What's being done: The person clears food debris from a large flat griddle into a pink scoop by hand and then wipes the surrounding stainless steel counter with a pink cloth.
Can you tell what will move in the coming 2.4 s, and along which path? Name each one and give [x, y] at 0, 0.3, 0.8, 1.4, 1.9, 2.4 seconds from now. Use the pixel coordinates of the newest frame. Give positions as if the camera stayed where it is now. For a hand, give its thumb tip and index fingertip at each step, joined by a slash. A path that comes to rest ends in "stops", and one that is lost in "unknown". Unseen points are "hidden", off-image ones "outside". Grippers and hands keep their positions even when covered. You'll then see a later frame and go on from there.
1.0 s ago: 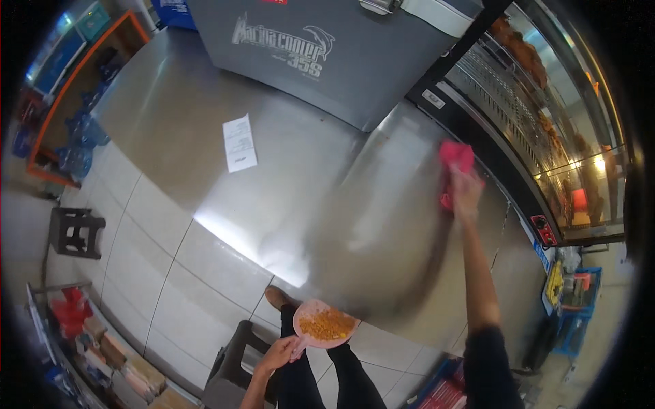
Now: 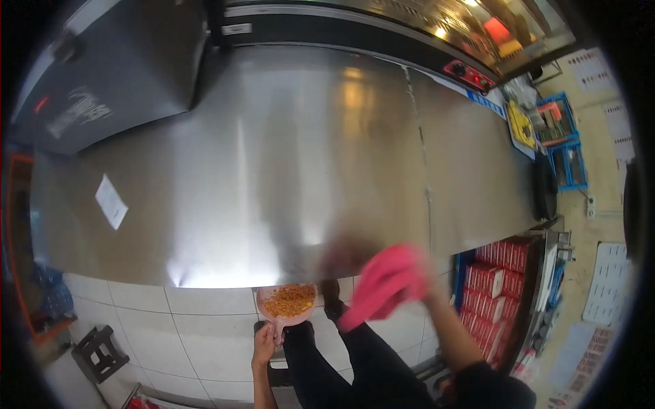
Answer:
pink cloth: [387, 282] [504, 186] [325, 235] [211, 129] [135, 221] [220, 156]
pink scoop with food crumbs: [287, 303] [330, 294] [330, 294] [241, 302] [177, 288] [171, 296]
white paper receipt: [111, 201] [111, 201] [111, 201] [111, 201] [120, 247] [162, 292]
left hand: [266, 324]/[275, 335] [302, 308]/[307, 320] [309, 314]/[312, 325] [233, 329]/[246, 334] [174, 317]/[184, 319] [171, 320]/[181, 323]
right hand: [408, 263]/[392, 252] [477, 187]/[485, 176] [348, 258]/[326, 250] [212, 150]/[227, 122] [141, 249]/[127, 222] [211, 151]/[226, 123]

